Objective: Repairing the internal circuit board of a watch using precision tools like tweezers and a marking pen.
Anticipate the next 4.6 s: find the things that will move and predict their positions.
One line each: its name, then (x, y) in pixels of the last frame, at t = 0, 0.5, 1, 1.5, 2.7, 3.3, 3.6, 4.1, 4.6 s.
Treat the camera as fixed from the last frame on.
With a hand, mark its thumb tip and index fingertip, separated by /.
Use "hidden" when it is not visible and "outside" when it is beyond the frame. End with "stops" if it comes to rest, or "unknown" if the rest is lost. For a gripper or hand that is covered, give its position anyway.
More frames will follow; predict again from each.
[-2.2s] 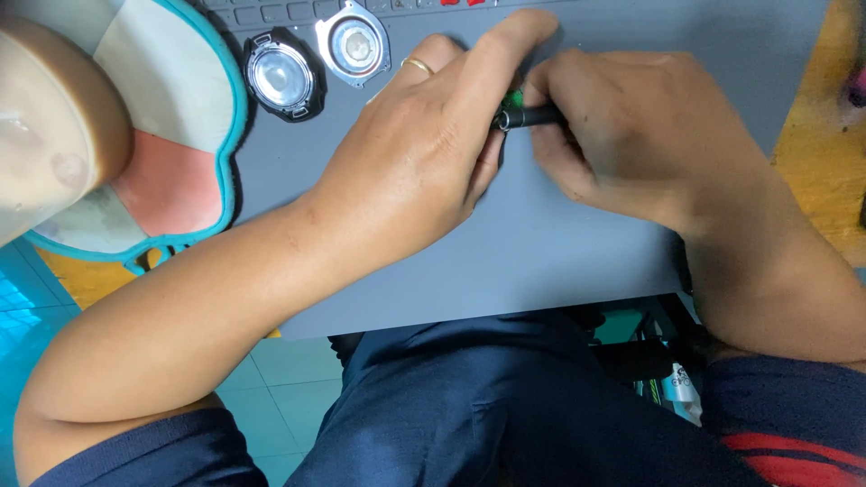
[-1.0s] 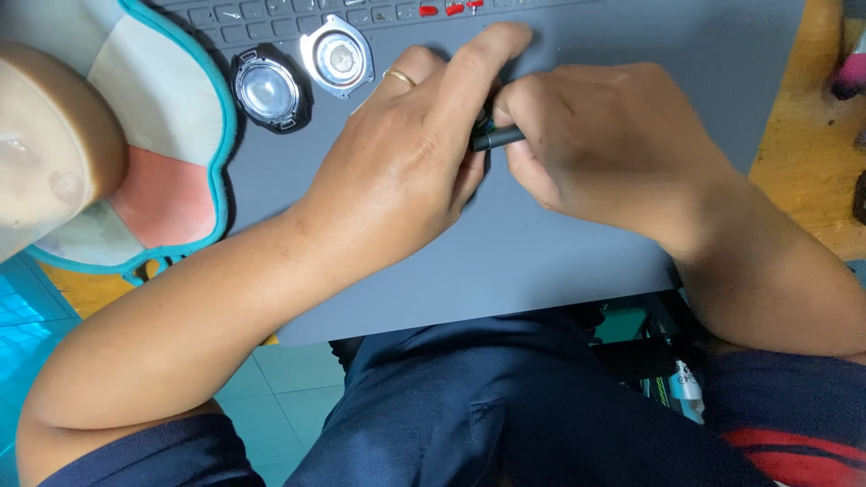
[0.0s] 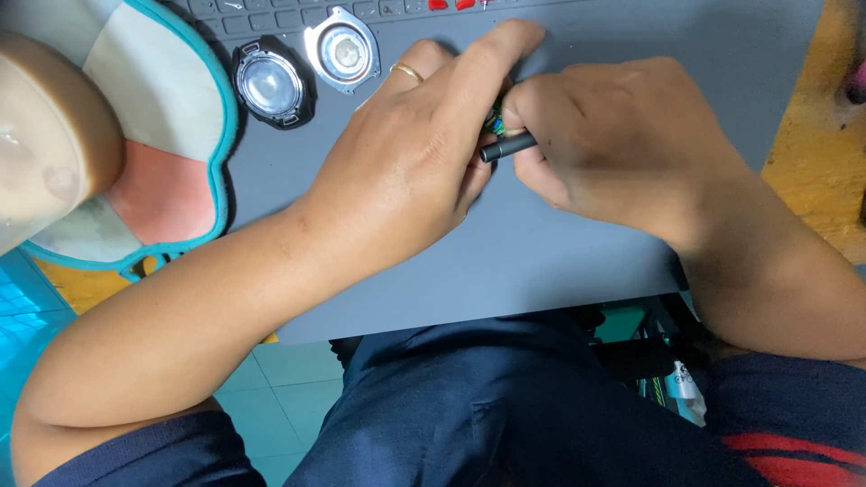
dark gray precision screwdriver: (511, 145) (513, 143) (516, 143) (603, 77) (612, 133) stops
metal tweezers: hidden hidden hidden hidden hidden (775, 16) (683, 24) (600, 131) (586, 141)
green watch circuit module: (495, 119) (495, 120) (496, 119) (502, 112) (539, 123) (524, 109) (516, 105) (506, 102) (504, 105)
left hand: (462, 157)/(529, 50) (465, 150)/(525, 54) (467, 151)/(521, 57) (479, 128)/(526, 49) (520, 159)/(557, 64) (504, 142)/(551, 47) (500, 137)/(543, 39) (485, 133)/(528, 45) (483, 138)/(528, 47)
right hand: (546, 139)/(539, 117) (541, 129)/(549, 117) (542, 134)/(549, 119) (601, 91)/(606, 70) outside (683, 61)/outside (605, 42)/outside (529, 142)/(542, 114) (522, 134)/(533, 122)

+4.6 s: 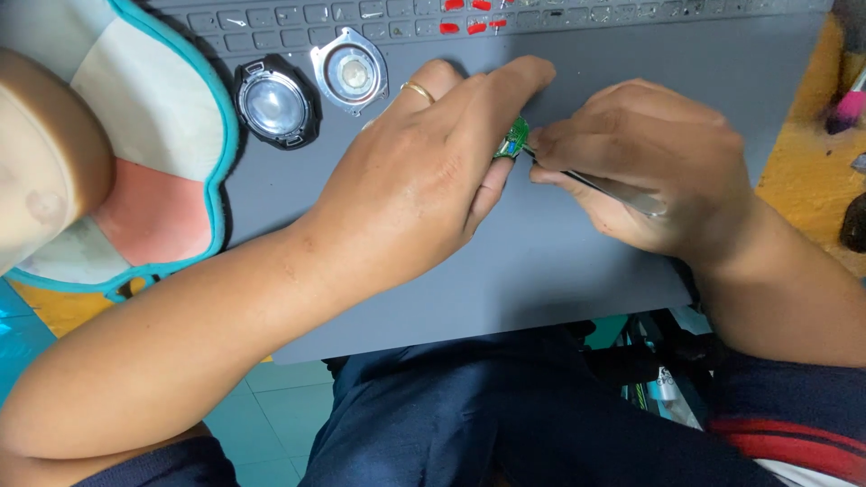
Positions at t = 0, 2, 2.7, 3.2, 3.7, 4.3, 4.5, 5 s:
dark gray precision screwdriver: (607, 156) (607, 156) (581, 153) (701, 164) (691, 160) (686, 163) (683, 171) (658, 196)
metal tweezers: (597, 183) (736, 56) (675, 67) stops
green watch circuit module: (511, 138) (526, 138) (528, 125) (533, 123) (543, 119) stops
left hand: (488, 167)/(538, 85) (493, 164)/(562, 76) (498, 148)/(564, 66) (506, 148)/(561, 67) (529, 138)/(526, 135) stops
right hand: (526, 164)/(539, 155) (694, 41)/(705, 45) (637, 164)/(601, 134) (708, 189)/(722, 151) (693, 184)/(713, 145) (677, 169)/(708, 144) (677, 163)/(694, 149) (629, 216)/(665, 164)

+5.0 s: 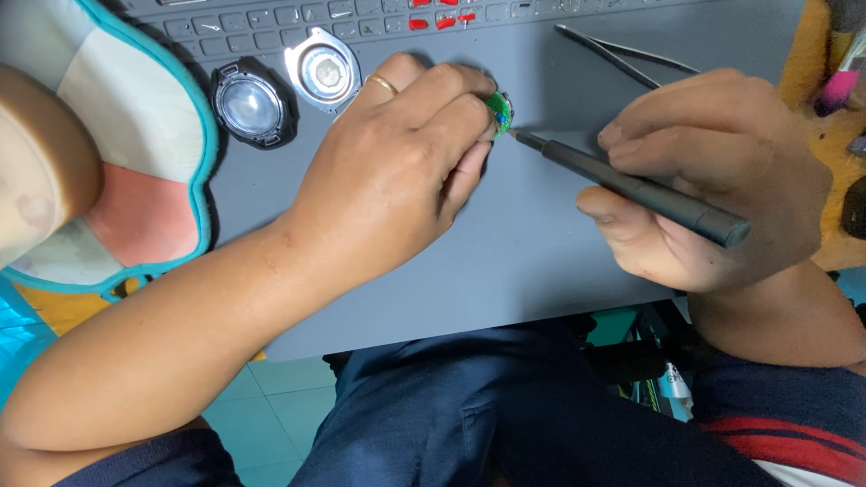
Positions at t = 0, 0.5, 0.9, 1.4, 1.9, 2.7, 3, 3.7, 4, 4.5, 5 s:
dark gray precision screwdriver: (633, 187) (621, 176) (627, 185) (621, 169) (642, 143) (635, 155) (651, 157) (642, 129) (705, 146) (658, 52) (574, 166)
metal tweezers: (622, 57) (622, 57) (622, 57) (622, 57) (622, 57) (622, 57) (622, 57) (622, 57) (612, 37) (598, 11) (586, 147)
left hand: (486, 134)/(482, 132) (486, 134)/(485, 130) (476, 137)/(493, 121) (466, 144)/(497, 101) (465, 147)/(497, 105) (463, 144)/(495, 110) (466, 142)/(495, 108) stops
right hand: (587, 206)/(620, 153) (591, 167)/(576, 137) (568, 199)/(591, 116) (636, 192)/(643, 104) (612, 167)/(657, 72) (594, 176)/(680, 48) (566, 160)/(598, 84) (576, 142)/(648, 63) (643, 148)/(703, 86) (631, 67)/(656, 46) (546, 130)/(557, 131)

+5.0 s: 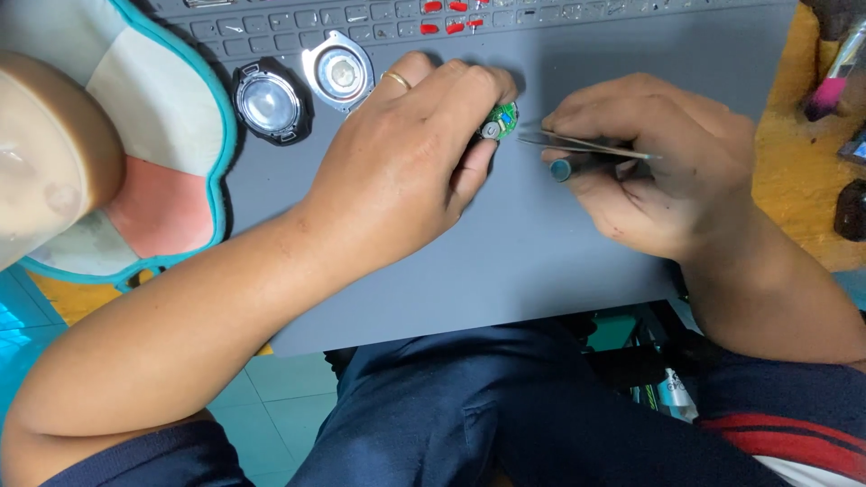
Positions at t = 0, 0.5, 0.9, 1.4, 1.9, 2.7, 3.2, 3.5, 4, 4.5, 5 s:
dark gray precision screwdriver: (579, 164) (560, 169) (678, 81) (650, 29) (668, 54) (709, 109) (675, 122) (673, 115) (663, 125) (623, 170) (634, 141)
metal tweezers: (590, 146) (568, 151) (687, 58) (566, 7) (576, 29) (596, 73) stops
left hand: (471, 144)/(503, 103) (476, 144)/(503, 103) (473, 143)/(505, 104) (476, 141)/(508, 106) (481, 138)/(515, 95) (502, 126)/(492, 129) (503, 128)/(490, 137) (497, 128)/(488, 135) stops
right hand: (553, 131)/(564, 131) (522, 144)/(545, 136) (614, 53)/(638, 55) outside/(641, 44) unknown

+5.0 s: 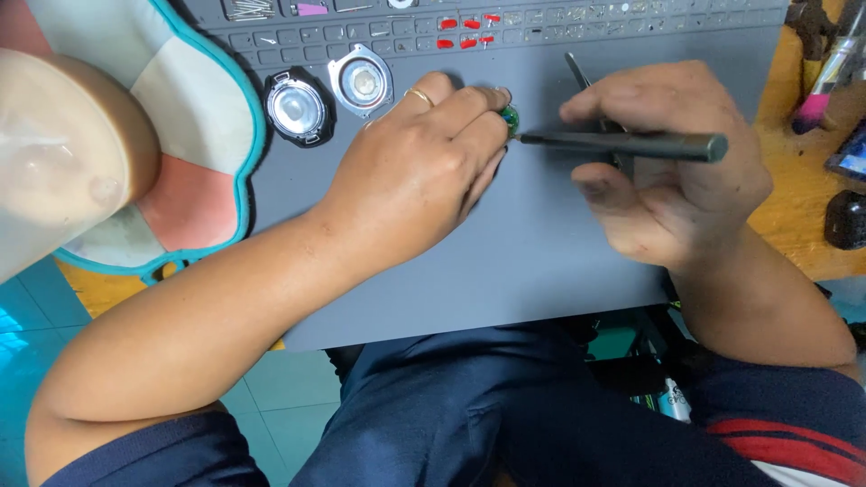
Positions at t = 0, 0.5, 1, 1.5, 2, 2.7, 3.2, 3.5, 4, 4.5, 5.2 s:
dark gray precision screwdriver: (622, 143) (615, 168) (615, 150) (634, 140) (635, 159) (623, 145) (628, 157) (622, 150) (622, 166) (626, 163) (632, 141)
left hand: (499, 138)/(492, 139) (497, 139)/(493, 147) (501, 151)/(503, 147) (504, 158)/(503, 149) stops
right hand: (582, 166)/(611, 106) (562, 175)/(589, 125) (584, 158)/(610, 100) (595, 153)/(612, 87) (582, 160)/(611, 100) (595, 150)/(619, 94) (580, 167)/(621, 92) (583, 154)/(621, 87) (560, 175)/(589, 126) (563, 162)/(595, 117) (589, 149)/(623, 93)

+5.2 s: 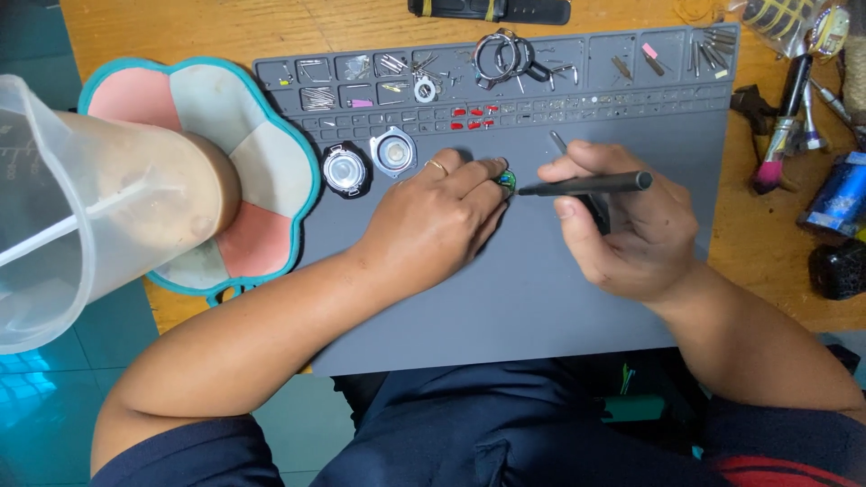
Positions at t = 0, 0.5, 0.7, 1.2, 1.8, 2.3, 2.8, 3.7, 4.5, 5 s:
dark gray precision screwdriver: (585, 185) (589, 186) (594, 184) (685, 105) (612, 104) (608, 109) (638, 147) (685, 208) stops
left hand: (502, 201)/(494, 197) (502, 195)/(495, 193) (502, 192)/(494, 193) (510, 197)/(499, 188) (523, 197)/(517, 94) (525, 212)/(539, 108) (523, 207)/(525, 102) (511, 228)/(530, 171) (512, 246)/(536, 194) (510, 251)/(536, 205)
right hand: (560, 194)/(577, 153) (565, 194)/(581, 149) (564, 197)/(593, 148) (668, 110)/(711, 86) (625, 96)/(675, 67) (620, 95)/(660, 75) unknown

